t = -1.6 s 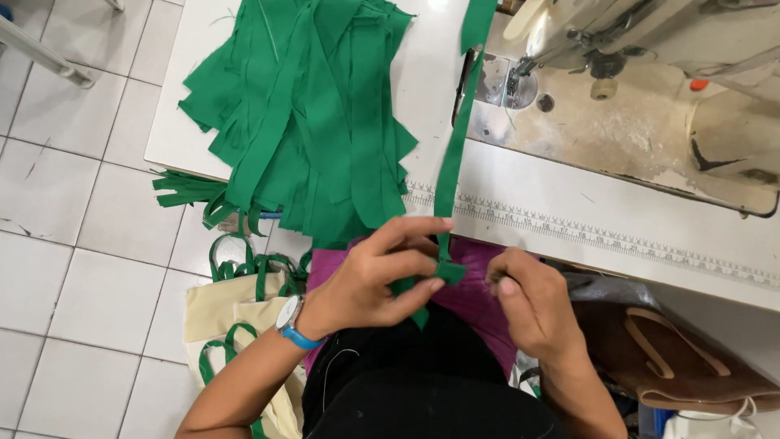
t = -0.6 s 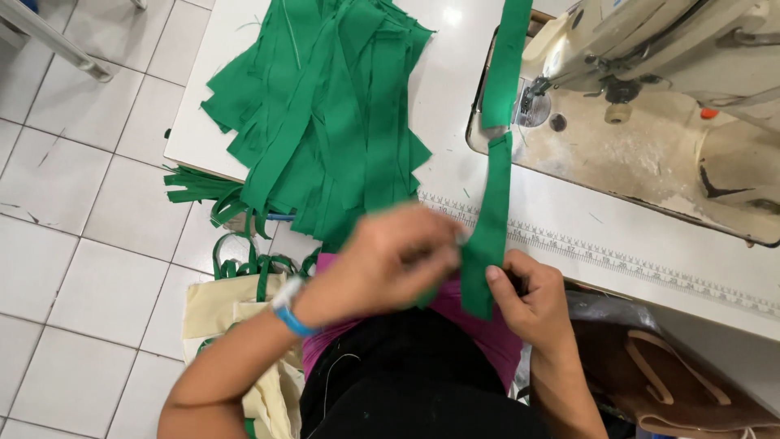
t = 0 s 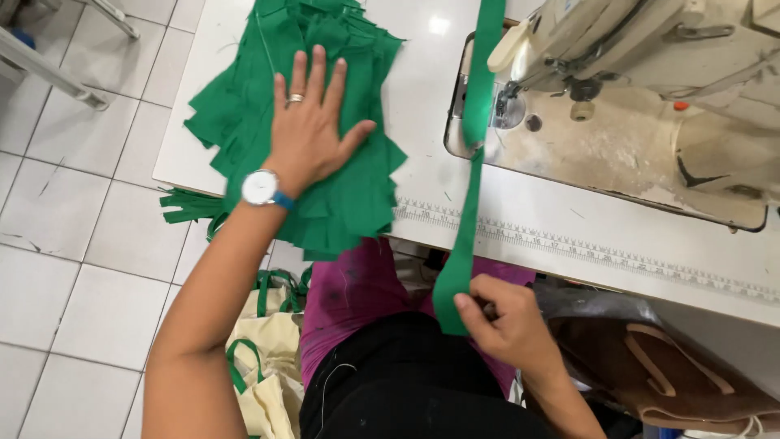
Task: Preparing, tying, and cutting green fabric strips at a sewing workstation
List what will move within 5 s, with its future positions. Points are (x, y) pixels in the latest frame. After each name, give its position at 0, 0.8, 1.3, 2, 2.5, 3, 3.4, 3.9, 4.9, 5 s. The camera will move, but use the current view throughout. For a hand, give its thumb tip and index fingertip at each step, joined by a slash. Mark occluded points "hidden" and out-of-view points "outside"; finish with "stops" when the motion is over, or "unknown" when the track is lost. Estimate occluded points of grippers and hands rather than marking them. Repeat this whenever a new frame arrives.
black scissors: (490, 311) (488, 279) (467, 280) (471, 318) (466, 297) (461, 275) (475, 271) (461, 319) (465, 287) (464, 288)
green fabric strip: (462, 250) (418, 276) (434, 297) (291, 127) (279, 145) (279, 145) (279, 145) hidden hidden hidden
green fabric strip: (483, 73) (440, 179) (443, 178) (438, 271) (406, 306) (414, 292) (450, 357) (315, 121) (331, 132) (331, 132)
green fabric strip: hidden hidden (467, 53) (480, 59) (450, 165) (452, 160) (450, 243) (430, 260) (415, 302) (417, 302)
green fabric strip: hidden hidden hidden hidden hidden hidden (475, 91) (460, 91) (452, 180) (448, 176)
left hand: (373, 122)/(340, 59) (434, 280)/(419, 277) (437, 300)/(422, 299) (389, 81)/(362, 31) (429, 278)/(425, 272) (429, 292)/(421, 292) (431, 364)/(423, 362) (368, 77)/(335, 23) (434, 295)/(442, 248) (439, 297)/(435, 244)
right hand: (460, 298)/(477, 314) (487, 283)/(477, 278) (466, 281)/(457, 273) (427, 316)/(443, 326) (501, 298)/(481, 306) (445, 276)/(455, 270) (448, 271)/(454, 273) (430, 311)/(437, 315) (444, 287)/(454, 276) (448, 289)/(453, 279)

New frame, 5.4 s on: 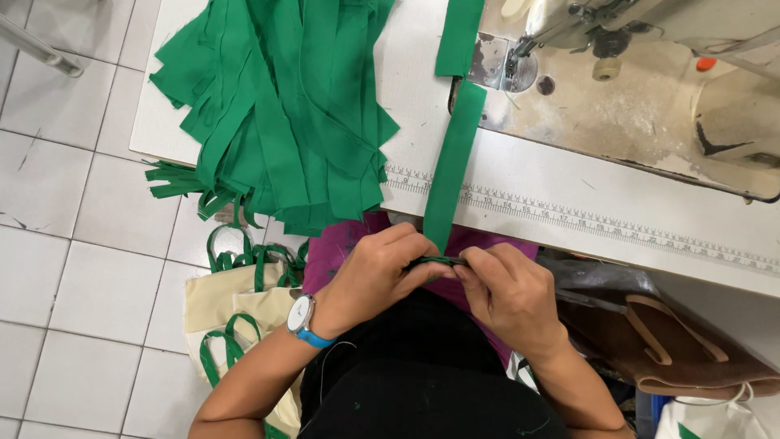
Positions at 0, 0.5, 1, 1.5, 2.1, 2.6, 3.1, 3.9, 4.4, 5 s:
black scissors: (524, 287) (477, 262) (487, 291) (491, 257) (528, 275) (558, 237) (577, 227) (526, 252) (525, 262) (541, 220)
green fabric strip: (433, 261) (463, 346) (297, 105) (293, 117) stops
green fabric strip: (453, 165) (456, 236) (443, 265) (427, 281) (437, 281) (428, 329) (425, 320) (446, 242) (457, 249) (377, 316)
green fabric strip: (459, 37) (467, 60) (467, 64) (470, 146) (464, 141) (448, 263) (447, 266) (477, 250) (462, 249) (383, 334)
green fabric strip: hidden hidden hidden (494, 6) (492, 19) (473, 84) (474, 78) (482, 123) (462, 141) (423, 286)
green fabric strip: hidden hidden hidden hidden hidden hidden hidden hidden (488, 11) (453, 72)
left hand: (446, 269)/(436, 259) (467, 358)/(459, 338) (435, 46)/(396, 15) (456, 273)/(449, 269) (450, 267)/(440, 268) (425, 385)/(419, 383) (427, 378)/(420, 377) (469, 258)/(464, 252) (455, 249)/(451, 255) (391, 410)/(378, 403)
right hand: (462, 267)/(465, 255) (445, 261)/(469, 278) (436, 286)/(456, 298) (484, 258)/(474, 246) (469, 260)/(467, 247) (480, 199)/(502, 192) (484, 197)/(503, 185) (487, 234)/(492, 219) (484, 264)/(486, 243) (456, 195)/(480, 187)

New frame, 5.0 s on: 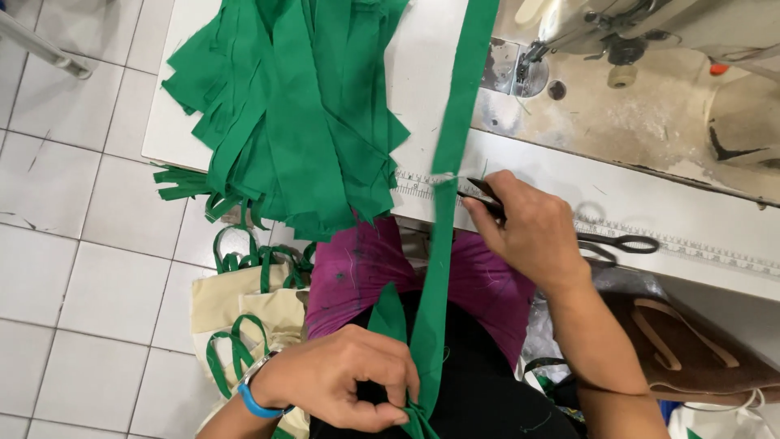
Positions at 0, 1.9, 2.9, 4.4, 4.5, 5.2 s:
black scissors: (555, 227) hidden (545, 254) (529, 315) (526, 324) (507, 336)
green fabric strip: (435, 293) hidden (288, 104) stops
green fabric strip: (468, 79) (473, 252) (465, 314) (467, 303) (472, 315) (449, 337)
long chain of green fabric strips: hidden (509, 35) (460, 136) (487, 148) (476, 147) (462, 150)
right hand: (468, 201)/(491, 192) (489, 330)/(488, 313) (513, 245)/(499, 236) (503, 311)/(499, 285) (512, 330)/(505, 298) (486, 336)/(477, 309)

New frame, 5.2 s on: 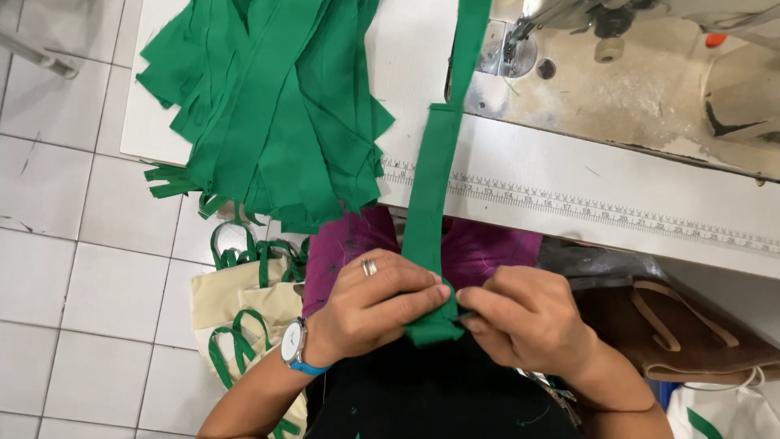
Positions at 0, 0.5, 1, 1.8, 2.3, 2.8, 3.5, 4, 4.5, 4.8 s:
black scissors: (494, 323) (544, 287) (558, 221) (555, 215) (553, 212) (548, 207) (529, 208) (550, 220) (571, 233) (535, 206)
green fabric strip: (433, 327) (426, 362) (410, 388) (433, 303) (382, 349) (374, 338) (375, 333) (387, 337) (365, 347) (367, 341)
long chain of green fabric strips: (441, 134) (447, 136) (444, 128) (463, 131) (438, 133) (440, 127) (427, 134) (443, 136) (434, 132) (425, 129)
left hand: (425, 300)/(447, 291) (427, 322)/(447, 314) (410, 373)/(457, 403) (417, 274)/(425, 284) outside/(405, 430) (406, 432)/(454, 410) (398, 419)/(422, 420) (404, 327)/(412, 326) (378, 386)/(389, 388) (375, 437)/(389, 419)
right hand: (472, 324)/(464, 297) (494, 253)/(509, 249) (458, 195)/(479, 189) (497, 308)/(494, 284) (460, 185)/(478, 173) (457, 176)/(468, 165) (437, 188)/(445, 178) (450, 309)/(454, 289) (495, 215)/(486, 210) (436, 188)/(456, 173)

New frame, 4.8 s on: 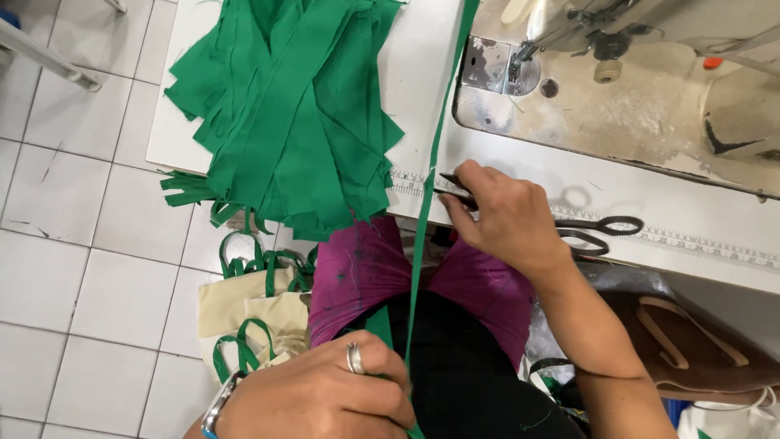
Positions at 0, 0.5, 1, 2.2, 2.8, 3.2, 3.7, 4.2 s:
black scissors: (542, 217) (537, 207) (513, 293) (491, 286) (516, 273) (485, 283) (491, 291) (489, 327)
green fabric strip: (380, 341) (400, 407) (421, 307) hidden hidden hidden hidden hidden
green fabric strip: hidden hidden (486, 20) (466, 228) (431, 303) (421, 305) (429, 307) (257, 97)
long chain of green fabric strips: (439, 140) (461, 103) (475, 171) (479, 54) (463, 146) (467, 158) (472, 144) (454, 142)
left hand: (389, 434)/(401, 419) (393, 397)/(429, 389) (427, 313)/(453, 267) unknown
right hand: (447, 198)/(466, 184) (461, 174)/(463, 166) (484, 283)/(485, 269) (479, 290)/(448, 251) (494, 270)/(492, 264) (463, 277)/(469, 271) (464, 281)/(447, 265) (446, 365)/(412, 323)

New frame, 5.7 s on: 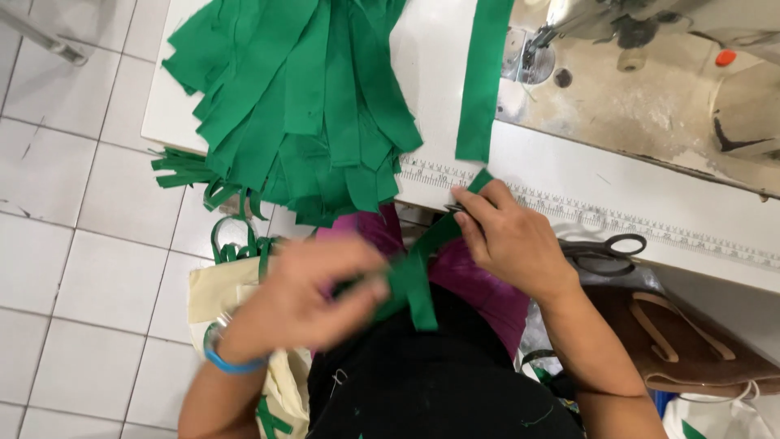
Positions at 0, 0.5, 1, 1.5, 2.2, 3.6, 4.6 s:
black scissors: (548, 241) (539, 258) (561, 247) (546, 246) (562, 239) (553, 236) (554, 184)
long chain of green fabric strips: (483, 85) (480, 78) (468, 96) (480, 99) (494, 131) (478, 117) (453, 58)
left hand: (385, 279)/(384, 280) (477, 190)/(449, 174) (463, 213)/(464, 193) (463, 227)/(464, 206) (430, 358)/(449, 359) (426, 235)/(446, 226) (384, 170)/(413, 147)
right hand: (459, 219)/(454, 191) (456, 244)/(450, 220) (496, 220)/(493, 206) (473, 225)/(473, 209) (500, 208)/(500, 199) (481, 209)/(461, 195) (460, 171)/(461, 160)

